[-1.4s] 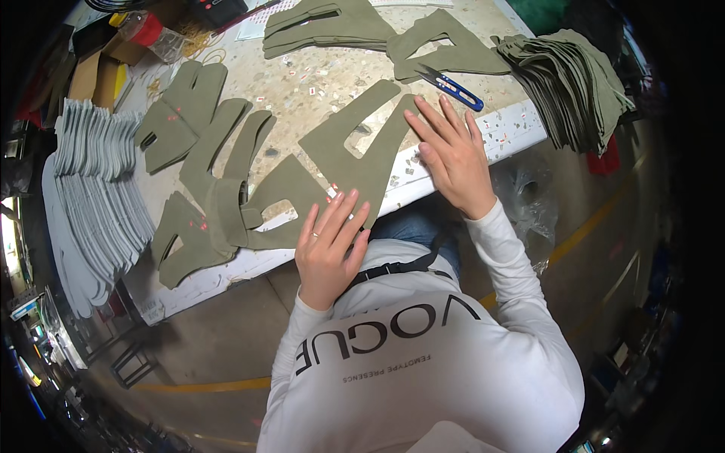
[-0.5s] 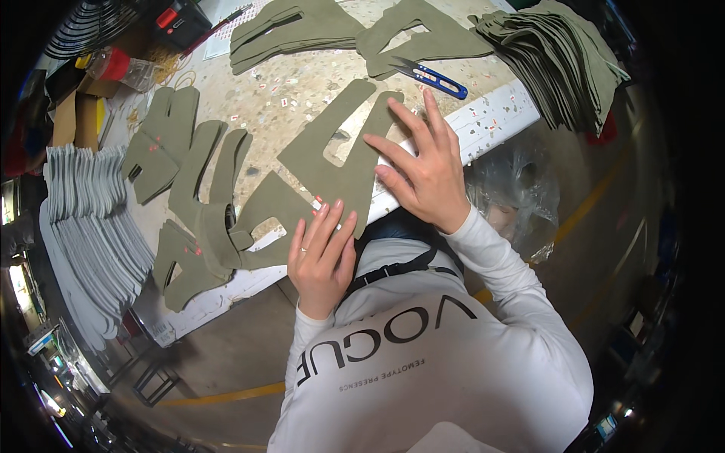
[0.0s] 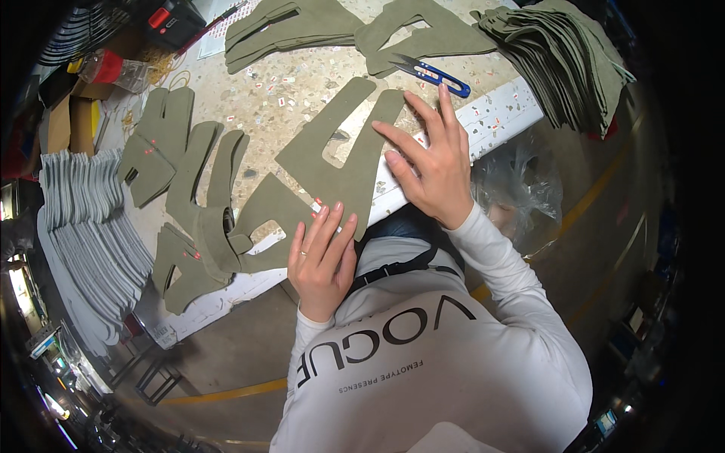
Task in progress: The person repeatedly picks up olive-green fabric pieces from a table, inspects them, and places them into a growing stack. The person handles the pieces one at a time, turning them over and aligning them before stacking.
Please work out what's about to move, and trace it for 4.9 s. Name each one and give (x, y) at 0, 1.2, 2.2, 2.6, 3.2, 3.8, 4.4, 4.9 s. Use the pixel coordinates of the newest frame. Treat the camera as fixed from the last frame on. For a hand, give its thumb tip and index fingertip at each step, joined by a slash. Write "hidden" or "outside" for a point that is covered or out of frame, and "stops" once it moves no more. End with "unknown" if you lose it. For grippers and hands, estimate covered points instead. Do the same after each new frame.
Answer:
large olive forked fabric piece: (331, 179) (331, 179) (330, 175) (333, 178) (349, 179) stops
large olive forked fabric piece: (283, 210) (285, 237) (304, 197) (315, 197) (320, 193) (321, 197) (317, 204) (315, 208)
left hand: (347, 241)/(354, 217) (315, 287)/(342, 261) (252, 265)/(212, 257) (266, 251)/(249, 254) (259, 254)/(254, 265) (255, 257)/(250, 267) (250, 260)/(247, 274) (321, 254)/(302, 243)
right hand: (387, 156)/(381, 128) (297, 252)/(271, 223) (336, 226)/(308, 185) (345, 225)/(317, 186) (328, 262)/(293, 248) (328, 277)/(295, 258) (333, 287)/(321, 277) (397, 159)/(386, 143)

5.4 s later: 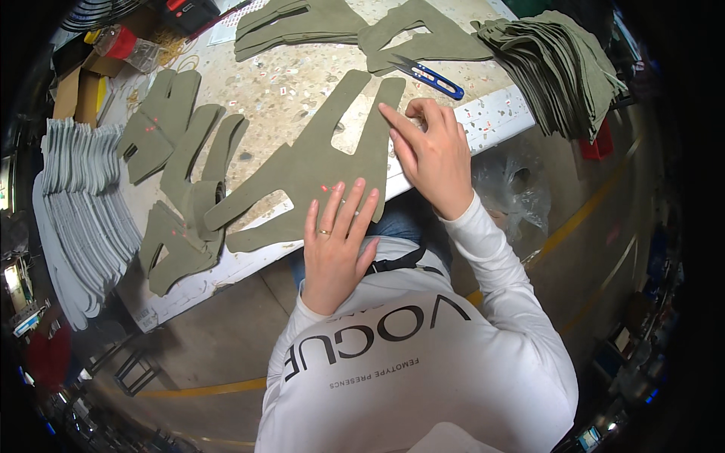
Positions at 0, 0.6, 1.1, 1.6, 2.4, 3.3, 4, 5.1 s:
large olive forked fabric piece: (342, 166) (342, 166) (342, 166) (342, 166) (342, 166) (342, 166) (333, 133) (291, 221)
large olive forked fabric piece: (306, 190) (306, 190) (306, 190) (306, 190) (306, 190) (306, 190) (246, 207) (275, 249)
small olive notched fabric piece: (143, 147) (143, 147) (143, 147) (151, 137) (166, 254) (308, 200) (293, 195) (293, 184)
small olive notched fabric piece: (170, 106) (170, 106) (170, 106) (178, 95) (351, 66) (350, 170) (330, 159) (299, 216)
left hand: (372, 245)/(376, 192) (370, 243)/(369, 210) (141, 168)/(132, 173) (141, 159)/(131, 163) (157, 253)/(145, 218) (317, 236)/(300, 205) (308, 239)/(306, 225) (202, 289)/(202, 276)
right hand: (395, 138)/(385, 111) (413, 128)/(398, 96) (213, 65)/(209, 60) (197, 82)/(198, 65) (355, 7)/outside (385, 172)/(369, 138) (349, 201)/(327, 166) (301, 208)/(261, 169)

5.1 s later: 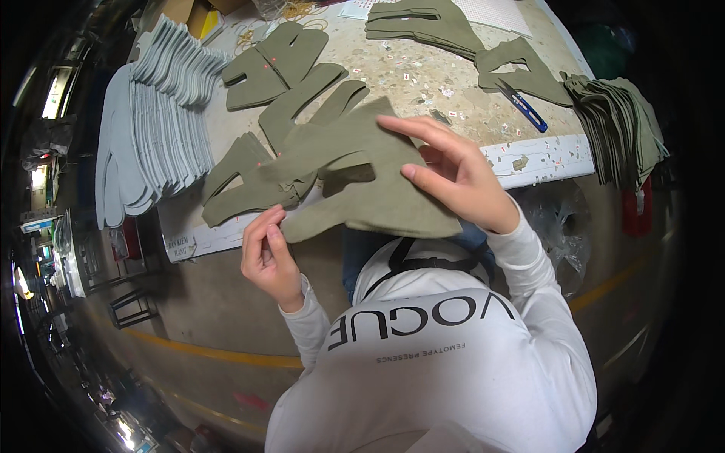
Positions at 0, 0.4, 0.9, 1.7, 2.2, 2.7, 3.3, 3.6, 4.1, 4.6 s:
large olive forked fabric piece: (397, 181) (416, 178) (413, 181) (360, 131) (278, 130) (118, 158) (109, 161) stops
large olive forked fabric piece: (379, 198) (393, 187) (396, 185) (350, 136) (265, 137) (117, 159) hidden hidden hidden hidden
small olive notched fabric piece: (396, 156) (397, 153) (392, 157) (345, 126) (268, 137) (115, 165) hidden hidden hidden hidden
small olive notched fabric piece: (402, 181) hidden hidden (360, 128) (264, 134) (120, 159) hidden hidden hidden hidden
left hand: (271, 226)/(276, 213) (413, 222)/(421, 204) (392, 189)/(404, 171) (334, 167)/(356, 140) (244, 105)/(240, 81) (104, 182)/(90, 183) (300, 166)/(281, 164) (284, 123)/(301, 115) (303, 153)/(281, 156) (297, 148)/(279, 142)
right hand: (411, 172)/(386, 127) (431, 175)/(416, 137) (417, 191)/(417, 131) (374, 177)/(341, 141) (426, 99)/(410, 86) (430, 112)/(419, 103) (422, 126)/(412, 115) (351, 191)/(342, 186) (395, 124)/(389, 110) (396, 141)/(389, 135)

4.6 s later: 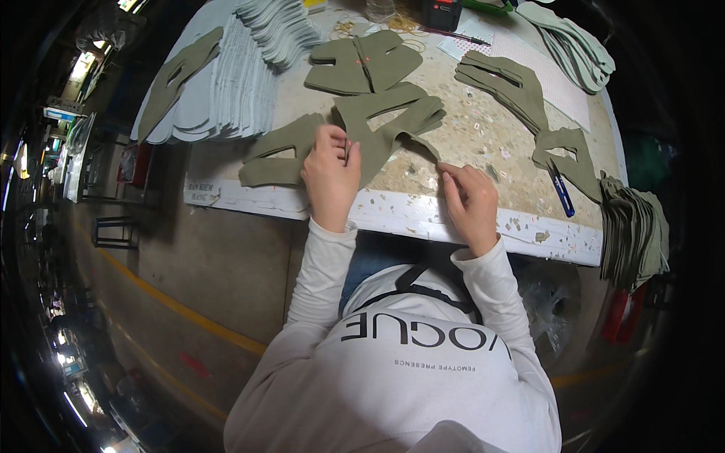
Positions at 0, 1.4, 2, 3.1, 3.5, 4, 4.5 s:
large olive forked fabric piece: (372, 147) (447, 202) (447, 202) (446, 197) (447, 201) stops
large olive forked fabric piece: (299, 143) (299, 143) (305, 146) (389, 163) (416, 192) stops
left hand: (357, 147)/(344, 135) (324, 196)/(325, 172) (287, 168)/(288, 163) (394, 205)/(414, 193) (408, 251)/(424, 244) (325, 188)/(327, 179) (321, 76)/(304, 71)
right hand: (448, 177)/(444, 170) (493, 238)/(497, 215) (507, 240)/(510, 224) (445, 254)/(438, 220) (458, 254)/(447, 228) (448, 252)/(450, 225) (410, 67)/(419, 50)

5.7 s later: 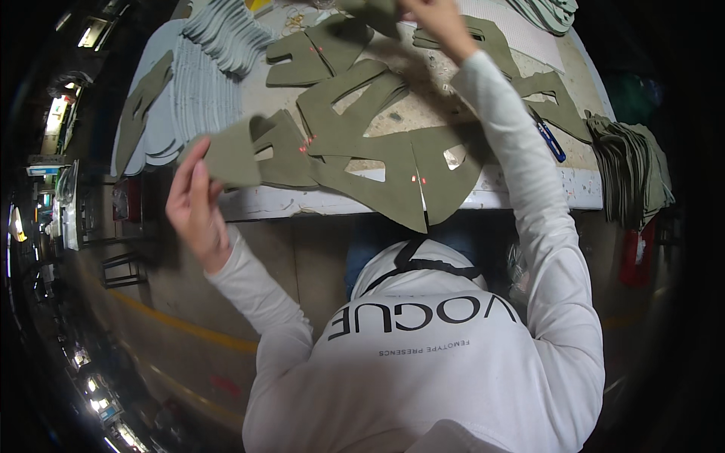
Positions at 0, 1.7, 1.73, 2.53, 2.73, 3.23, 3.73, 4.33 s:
large olive forked fabric piece: (435, 170) (466, 172) (467, 171) (339, 195) (341, 194) (385, 188) (370, 190) (378, 200)
large olive forked fabric piece: (398, 170) (398, 170) (398, 170) (382, 189) (384, 188) (542, 181) (441, 184) (448, 188)
small olive notched fabric piece: (234, 153) (398, 178) (399, 177) (395, 180) (395, 178) (556, 184) (454, 177) (461, 179)
small olive notched fabric piece: (374, 14) (436, 171) (438, 170) (318, 181) (319, 181) (357, 186) (353, 187) (359, 195)
left hand: (198, 165)/(199, 144) (371, 200)/(376, 187) (376, 194)/(379, 180) (300, 197)/(300, 164) (309, 195)/(306, 162) (337, 195)/(338, 169) (323, 199)/(328, 192) (345, 220)/(346, 211)
right hand: outside (453, 229)/(435, 197) (455, 225)/(438, 194) (425, 207)/(420, 171) (418, 197)/(408, 156) (574, 204)/(557, 146) (475, 189)/(459, 150) (477, 183)/(467, 155)

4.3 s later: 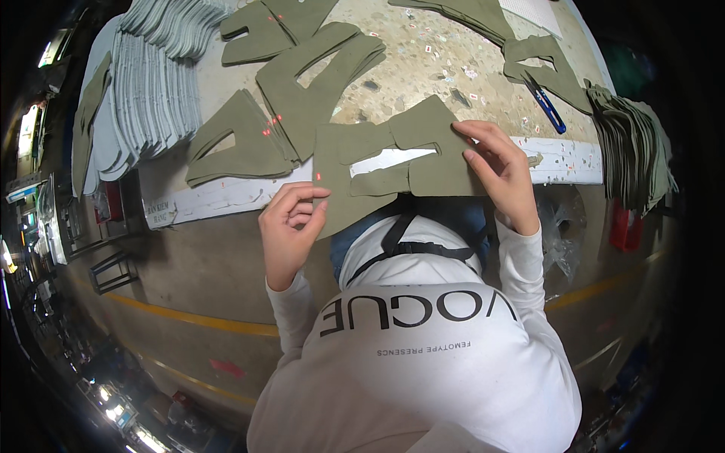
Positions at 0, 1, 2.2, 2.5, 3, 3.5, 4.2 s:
large olive forked fabric piece: (357, 181) (353, 164) (547, 71) stops
large olive forked fabric piece: (436, 164) (366, 152) (548, 71) stops
small olive notched fabric piece: (451, 153) (357, 152) (553, 71) stops
small olive notched fabric piece: (335, 176) (337, 177) (553, 73) hidden hidden hidden hidden
large olive forked fabric piece: (298, 99) (298, 99) (297, 97) (318, 93) (402, 133) (409, 144) (409, 144)
left hand: (323, 205)/(323, 194) (337, 197)/(331, 163) (288, 120)/(266, 96) (319, 126)/(283, 84) (401, 181)/(385, 126) (332, 165)/(321, 129) (266, 175)/(265, 159)
right hand: (469, 156)/(456, 125) (368, 182)/(351, 152) (571, 83)/(568, 64) (429, 130)/(402, 126) (489, 85)/(439, 65) (550, 117)/(536, 84) (489, 152)/(482, 138)

